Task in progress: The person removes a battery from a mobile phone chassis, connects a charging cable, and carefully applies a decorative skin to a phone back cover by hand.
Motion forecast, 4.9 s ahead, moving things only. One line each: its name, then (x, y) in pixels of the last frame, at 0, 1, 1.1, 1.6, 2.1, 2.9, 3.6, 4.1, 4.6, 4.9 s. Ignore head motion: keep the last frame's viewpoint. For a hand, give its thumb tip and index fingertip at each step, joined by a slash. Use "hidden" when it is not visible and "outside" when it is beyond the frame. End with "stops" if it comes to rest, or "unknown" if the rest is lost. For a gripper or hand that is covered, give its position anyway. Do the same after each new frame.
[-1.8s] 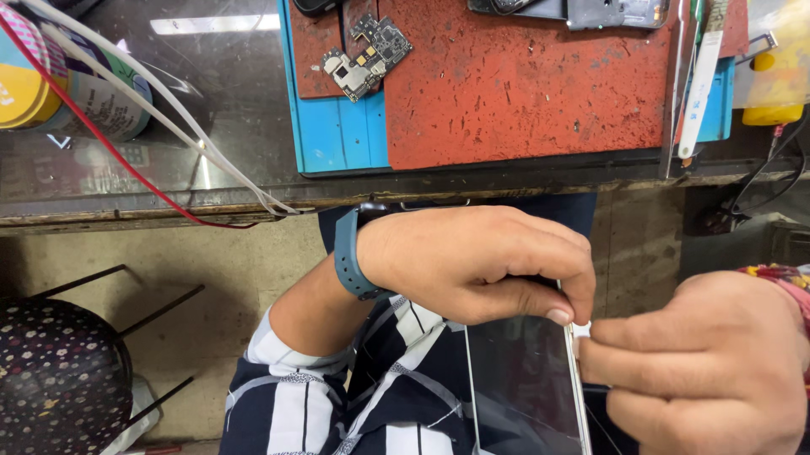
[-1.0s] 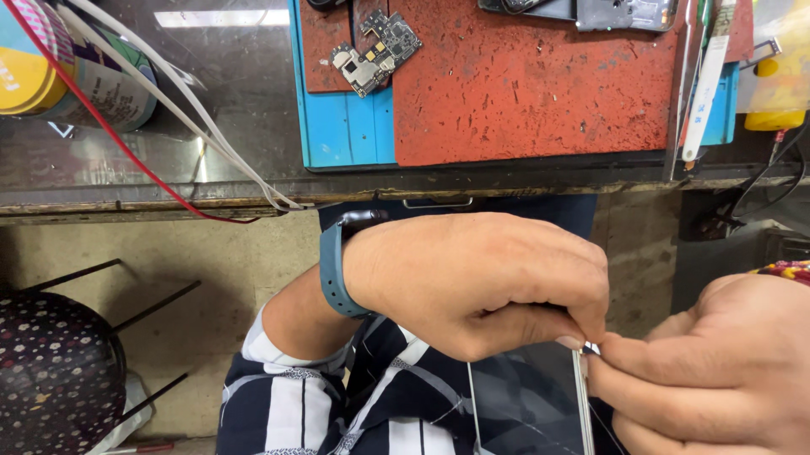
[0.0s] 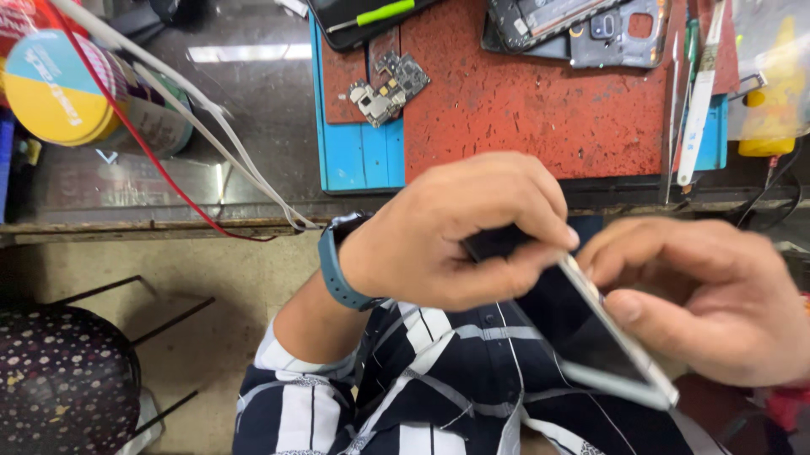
phone with cream cartoon skin: (572, 316) (578, 165) (576, 163) (566, 155) (569, 155) (577, 148) (576, 148) (575, 148) (560, 141) (555, 139)
left hand: (543, 259)/(554, 246) (551, 181)/(548, 164) (554, 178)/(551, 164) (551, 165)/(551, 150) (552, 165)/(552, 150) (558, 174)/(563, 152) (555, 168)/(547, 163) (556, 165)/(552, 153) (542, 155)/(551, 131) (521, 158)/(533, 135)
right hand: (614, 306)/(597, 280) (599, 197)/(585, 163) (598, 191)/(585, 160) (594, 182)/(574, 150) (595, 169)/(592, 149) (594, 147)/(587, 130) (600, 150)/(595, 132) (593, 156)/(590, 134) (582, 149)/(579, 129) (583, 157)/(583, 130)

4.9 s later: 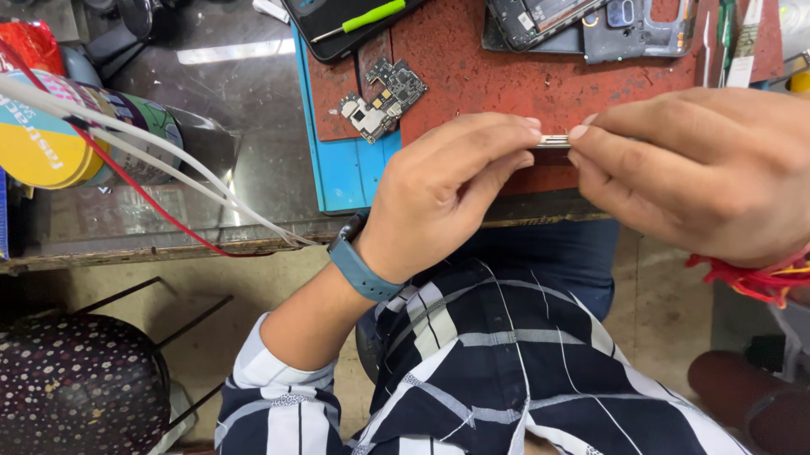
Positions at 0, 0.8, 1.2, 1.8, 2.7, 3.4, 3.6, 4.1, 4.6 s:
phone with cream cartoon skin: (554, 142) (549, 153) (548, 161) (521, 163) (551, 165) (558, 156) (559, 157) (563, 158) (579, 153)
left hand: (517, 163)/(529, 139) (517, 173)/(537, 146) (531, 178)/(531, 161) (549, 168)/(537, 164) (535, 168)/(551, 157) (510, 181)/(546, 155) (533, 180)/(552, 151) (535, 180)/(541, 162) (527, 175)/(551, 155)
right hand: (586, 159)/(585, 132) (571, 169)/(563, 149) (580, 179)/(566, 151) (594, 182)/(564, 159) (579, 187)/(570, 155) (586, 178)/(574, 151) (588, 184)/(579, 156) (591, 184)/(580, 162) (613, 175)/(595, 153)

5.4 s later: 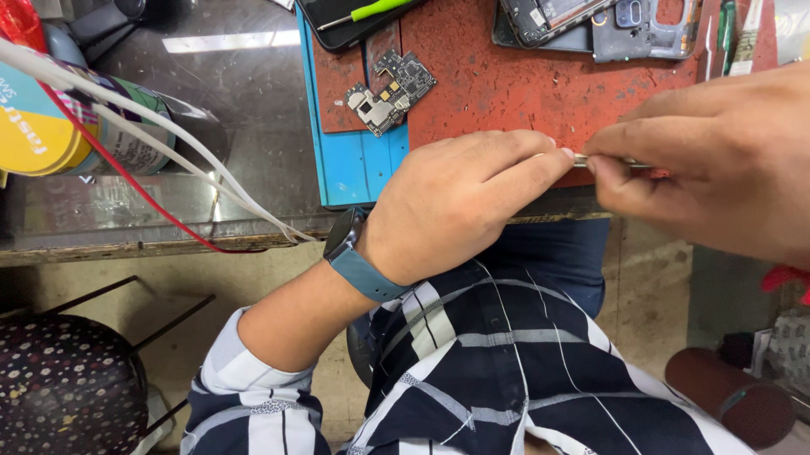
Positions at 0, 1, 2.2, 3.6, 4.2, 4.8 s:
phone with cream cartoon skin: (578, 161) (596, 162) (630, 174) (623, 248) (621, 206) (528, 183)
left hand: (528, 181)/(558, 158) (580, 179)/(587, 148) (609, 194)/(628, 160) (671, 290)/(704, 236) (611, 254)/(640, 182) (519, 217)/(531, 171)
right hand: (595, 165)/(589, 149) (634, 178)/(650, 152) (690, 190)/(747, 153) (539, 267)/(532, 251) (552, 239)/(546, 220) (628, 202)/(659, 164)

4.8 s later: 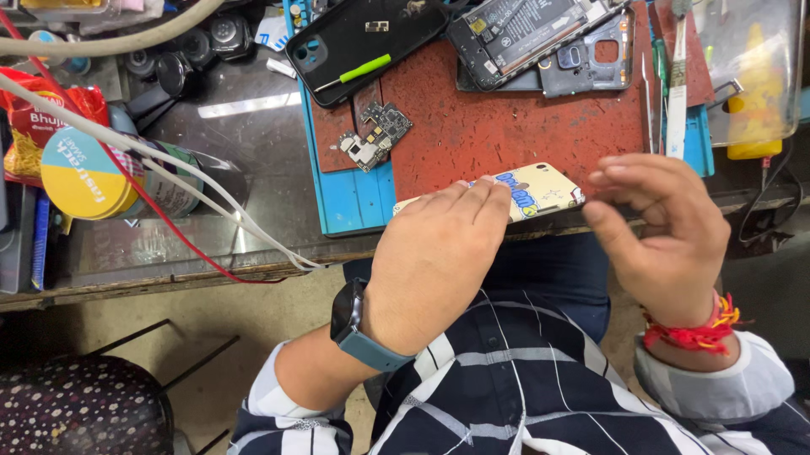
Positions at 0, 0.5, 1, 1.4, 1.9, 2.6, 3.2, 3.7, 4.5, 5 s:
clear plastic phone case: (752, 70) (752, 70) (752, 70) (752, 70) (752, 70) (752, 70) (752, 70) (752, 70) (752, 70) (799, 53)
left hand: (489, 227)/(495, 185) (500, 236)/(507, 198) (506, 222)/(508, 184) (510, 218)/(511, 183) (508, 218)/(506, 186) (508, 218)/(507, 183) (509, 216)/(507, 179) (509, 212)/(505, 178) (499, 215)/(497, 176) (484, 228)/(498, 197)
right hand: (588, 208)/(609, 172) (542, 213)/(550, 199) (541, 206)/(550, 197) (547, 208)/(555, 192) (714, 108)/(747, 101) (633, 189)/(645, 173) (579, 219)/(573, 191) (571, 202)/(558, 189) (778, 128)/outside outside

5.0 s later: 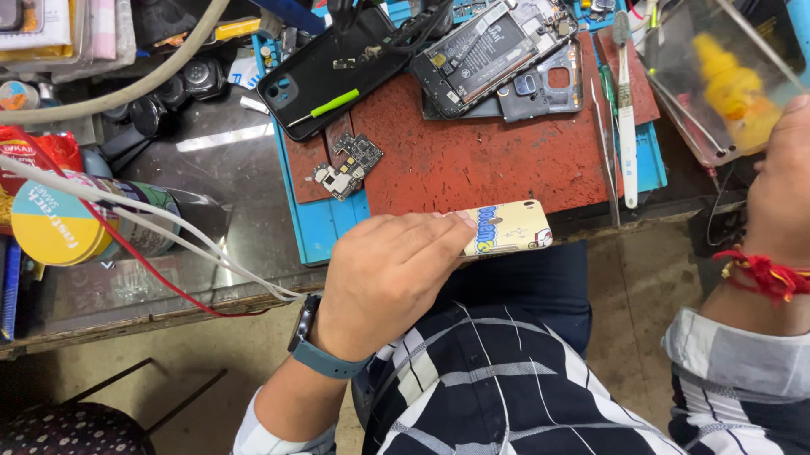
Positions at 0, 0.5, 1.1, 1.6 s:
phone with cream cartoon skin: (466, 231) (469, 233) (474, 234) (489, 251)
clear plastic phone case: (724, 78) (717, 66) (737, 68) (482, 231)
left hand: (460, 253)/(470, 224) (465, 252)/(473, 227) (461, 253)/(475, 231) (481, 267)/(485, 245)
right hand: (789, 126)/(760, 124) (758, 116)/(764, 109) (758, 153)/(767, 138) (571, 289)/(566, 250)

